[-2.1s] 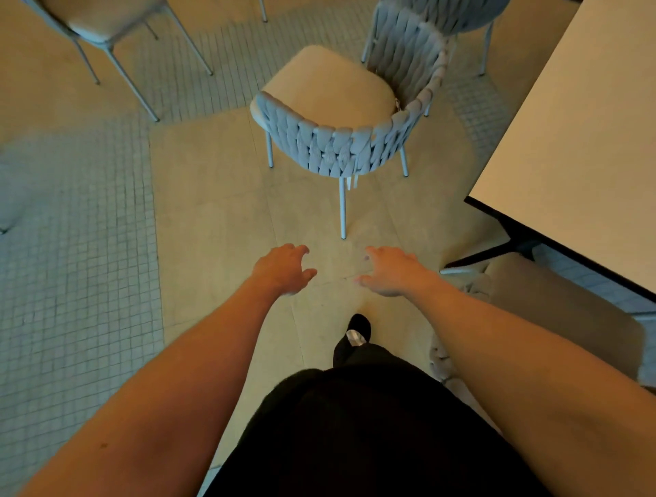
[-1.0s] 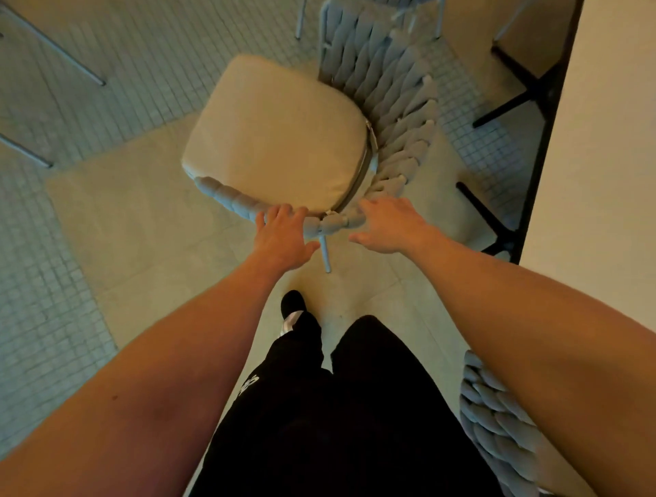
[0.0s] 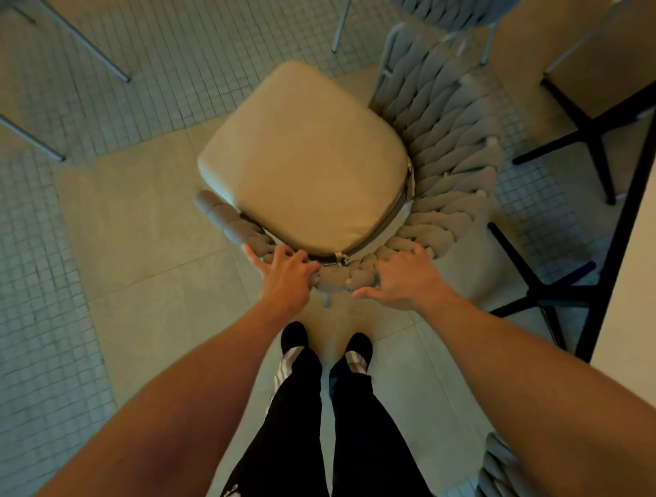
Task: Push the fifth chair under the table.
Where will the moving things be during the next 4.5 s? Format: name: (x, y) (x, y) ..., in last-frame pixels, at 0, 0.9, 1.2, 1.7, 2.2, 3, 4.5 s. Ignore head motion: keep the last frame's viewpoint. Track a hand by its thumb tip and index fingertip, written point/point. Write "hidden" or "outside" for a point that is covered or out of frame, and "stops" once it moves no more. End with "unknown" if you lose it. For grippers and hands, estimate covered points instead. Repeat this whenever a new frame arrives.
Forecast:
gray woven chair with beige cushion: (333, 176) (363, 177) (361, 177) (354, 171) (350, 165) (355, 167) (367, 160)
left hand: (307, 282)/(316, 275) (350, 306)/(344, 276) (362, 287)/(369, 275) (295, 264)/(316, 252) (299, 271)/(305, 249) (346, 266)/(362, 258) (364, 267)/(375, 260)
right hand: (351, 292)/(388, 283) (368, 301)/(380, 279) (396, 299)/(408, 270) (324, 281)/(354, 269) (325, 278)/(342, 259) (398, 280)/(416, 258) (400, 270)/(422, 252)

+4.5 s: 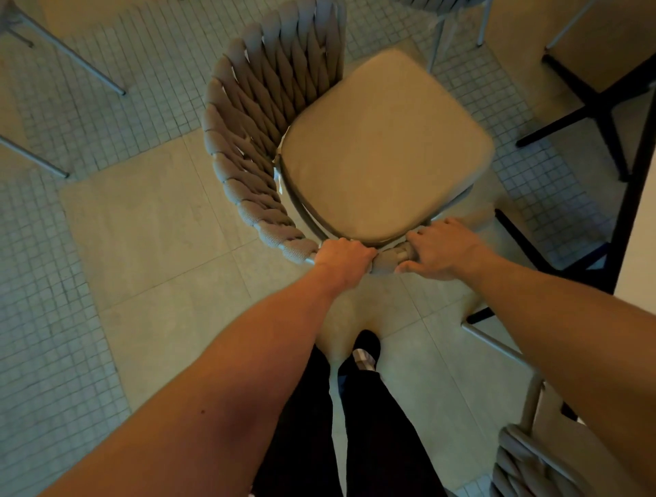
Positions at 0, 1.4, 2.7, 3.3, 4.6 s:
gray woven chair with beige cushion: (359, 154) (381, 175) stops
left hand: (356, 264)/(367, 257) (289, 222)/(241, 187) (242, 213)/(229, 184) (152, 159)/(162, 135) (241, 26)/(265, 25)
right hand: (392, 266)/(416, 245) (322, 266)/(354, 265) (248, 238)/(290, 218) (168, 181)/(228, 173) (241, 53)/(285, 93)

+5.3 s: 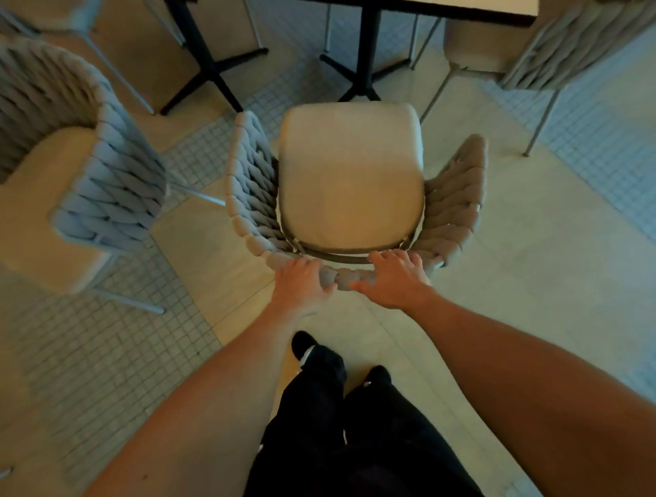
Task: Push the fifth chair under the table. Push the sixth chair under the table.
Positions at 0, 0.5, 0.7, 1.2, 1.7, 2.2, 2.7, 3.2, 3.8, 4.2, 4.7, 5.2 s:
gray woven chair with beige cushion: (352, 193) (352, 194) (350, 189) (359, 161) (355, 147) (354, 140) (354, 140) (355, 128) stops
left hand: (336, 280)/(321, 261) (346, 289)/(334, 263) (338, 278)/(329, 255) (340, 232)/(330, 216) (338, 212)/(328, 198) (331, 202)/(321, 189) (332, 202)/(323, 189) (323, 178)/(305, 171) (256, 200)/(220, 189) (179, 208)/(146, 208) (96, 203)/(70, 208) (70, 190)/(47, 200)
right hand: (351, 278)/(371, 261) (351, 287)/(370, 275) (345, 278)/(366, 269) (344, 231)/(365, 225) (343, 209)/(363, 206) (336, 199)/(356, 198) (336, 200)/(356, 199) (333, 200)/(348, 179) (268, 202)/(270, 163) (195, 207)/(202, 174) (107, 201)/(117, 169) (70, 170)/(77, 146)

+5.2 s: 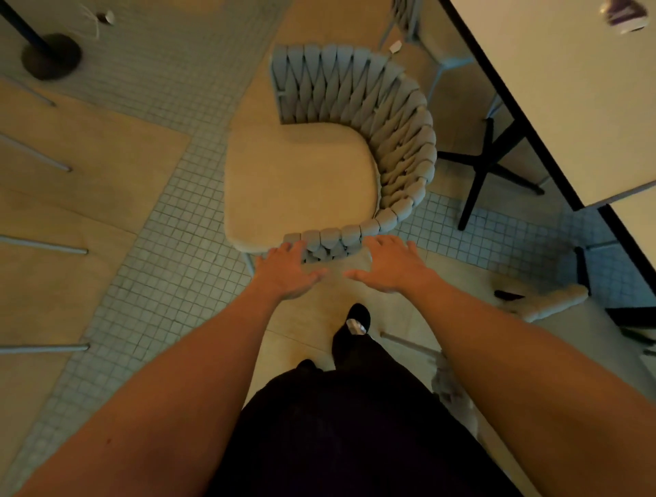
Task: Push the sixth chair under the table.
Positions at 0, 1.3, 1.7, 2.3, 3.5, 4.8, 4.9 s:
gray woven chair with beige cushion: (320, 172) (323, 157) (329, 151) (331, 151) (339, 153) (338, 148) (338, 147)
left hand: (326, 270)/(303, 243) (292, 220)/(295, 220) (275, 219)/(280, 208) (352, 236)/(346, 224) (310, 235)/(305, 217) (284, 208)/(304, 204) (283, 210)/(301, 202)
right hand: (344, 269)/(364, 236) (324, 233)/(351, 228) (305, 223)/(323, 220) (367, 223)/(371, 207) (333, 228)/(338, 212) (301, 219)/(326, 212) (302, 219)/(324, 213)

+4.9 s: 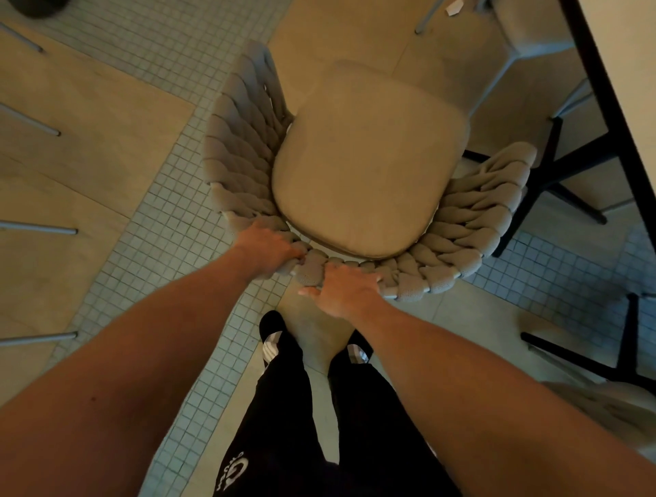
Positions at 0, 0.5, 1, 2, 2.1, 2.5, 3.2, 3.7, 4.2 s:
left hand: (279, 264)/(304, 253) (370, 308)/(370, 283) (364, 294)/(370, 292) (290, 294)/(303, 273) (305, 305)/(311, 282) (333, 297)/(341, 291) (332, 314)/(332, 285) (306, 248)/(304, 221) (284, 196)/(292, 166)
right hand: (301, 287)/(332, 269) (389, 312)/(396, 274) (396, 313)/(412, 283) (338, 326)/(356, 295) (357, 329)/(375, 295) (347, 322)/(374, 298) (331, 313)/(362, 280) (323, 281)/(360, 250) (285, 217)/(335, 212)

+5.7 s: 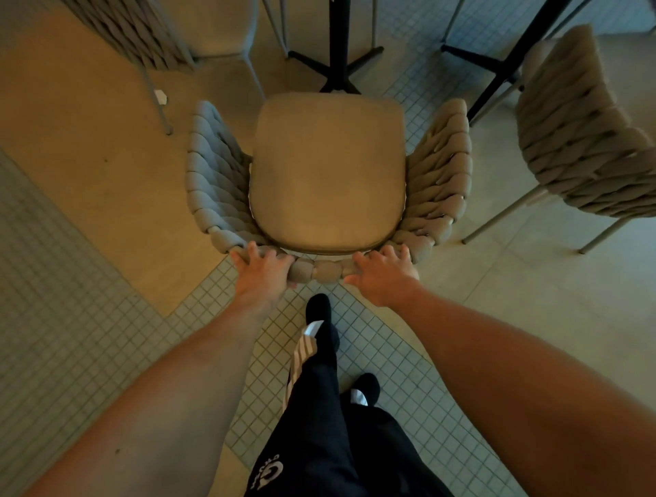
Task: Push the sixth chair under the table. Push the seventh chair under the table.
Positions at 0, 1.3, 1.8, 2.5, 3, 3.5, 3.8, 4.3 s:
gray woven chair with beige cushion: (328, 187) (348, 148) (352, 125) (352, 125) (352, 125) (352, 125) (352, 125) hidden
left hand: (294, 279)/(293, 262) (324, 204)/(317, 185) (307, 193)/(298, 185) (155, 190)/(133, 184) (18, 161)/(4, 153) outside outside outside
right hand: (347, 274)/(359, 257) (374, 203)/(385, 194) (354, 208)/(360, 187) (203, 186)/(216, 160) (62, 144)/(86, 119) outside/(14, 61) outside outside

